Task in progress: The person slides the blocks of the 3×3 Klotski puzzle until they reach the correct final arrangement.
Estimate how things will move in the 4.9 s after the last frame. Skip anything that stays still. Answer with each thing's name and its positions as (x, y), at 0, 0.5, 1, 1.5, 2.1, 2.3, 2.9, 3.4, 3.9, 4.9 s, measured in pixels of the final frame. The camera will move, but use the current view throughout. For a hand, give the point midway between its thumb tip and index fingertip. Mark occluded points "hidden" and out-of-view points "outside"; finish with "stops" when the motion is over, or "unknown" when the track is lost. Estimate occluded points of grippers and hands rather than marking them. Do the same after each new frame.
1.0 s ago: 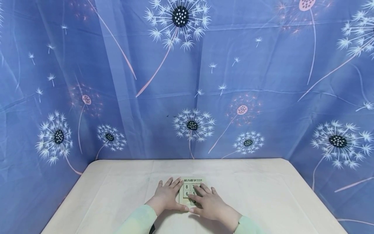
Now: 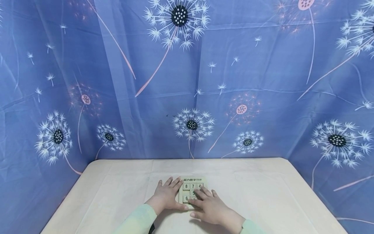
right hand: (191, 208) (191, 210) (191, 210) (191, 196) (189, 193) (189, 194) (190, 198) unknown

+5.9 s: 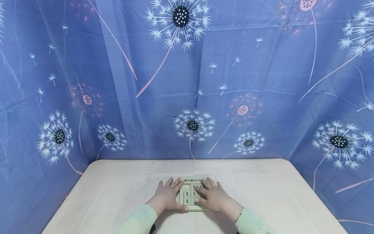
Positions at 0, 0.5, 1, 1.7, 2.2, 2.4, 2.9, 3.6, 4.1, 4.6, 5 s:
right hand: (197, 194) (194, 194) (192, 194) (193, 194) (205, 194) (205, 195) (204, 195) (201, 195) (200, 195) (200, 194) (206, 197)

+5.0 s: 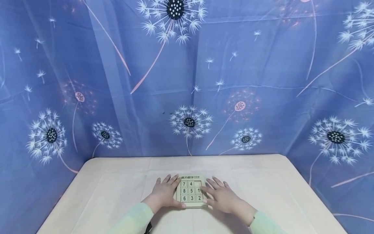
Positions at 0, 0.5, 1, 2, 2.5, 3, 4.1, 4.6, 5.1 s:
right hand: (203, 194) (204, 199) (203, 199) (202, 193) (201, 192) (204, 203) (202, 209) (201, 205) unknown

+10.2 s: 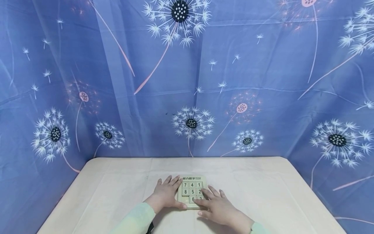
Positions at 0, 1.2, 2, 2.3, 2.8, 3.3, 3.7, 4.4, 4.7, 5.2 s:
number 8 puzzle tile: (186, 192) (185, 192) (185, 192) (185, 193) (186, 195) (185, 198) stops
right hand: (197, 208) (189, 200) (190, 200) (189, 201) (190, 204) (190, 206) (190, 208) (190, 206) (190, 199) (191, 193)

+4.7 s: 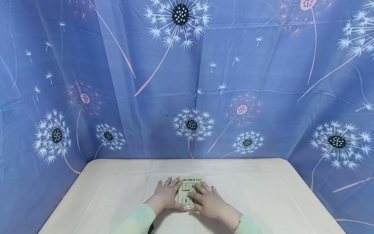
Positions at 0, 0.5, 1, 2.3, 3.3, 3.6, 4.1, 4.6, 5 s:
right hand: (191, 201) (191, 194) (190, 195) (190, 202) (197, 194) (196, 194) (193, 193) (191, 193) (190, 193)

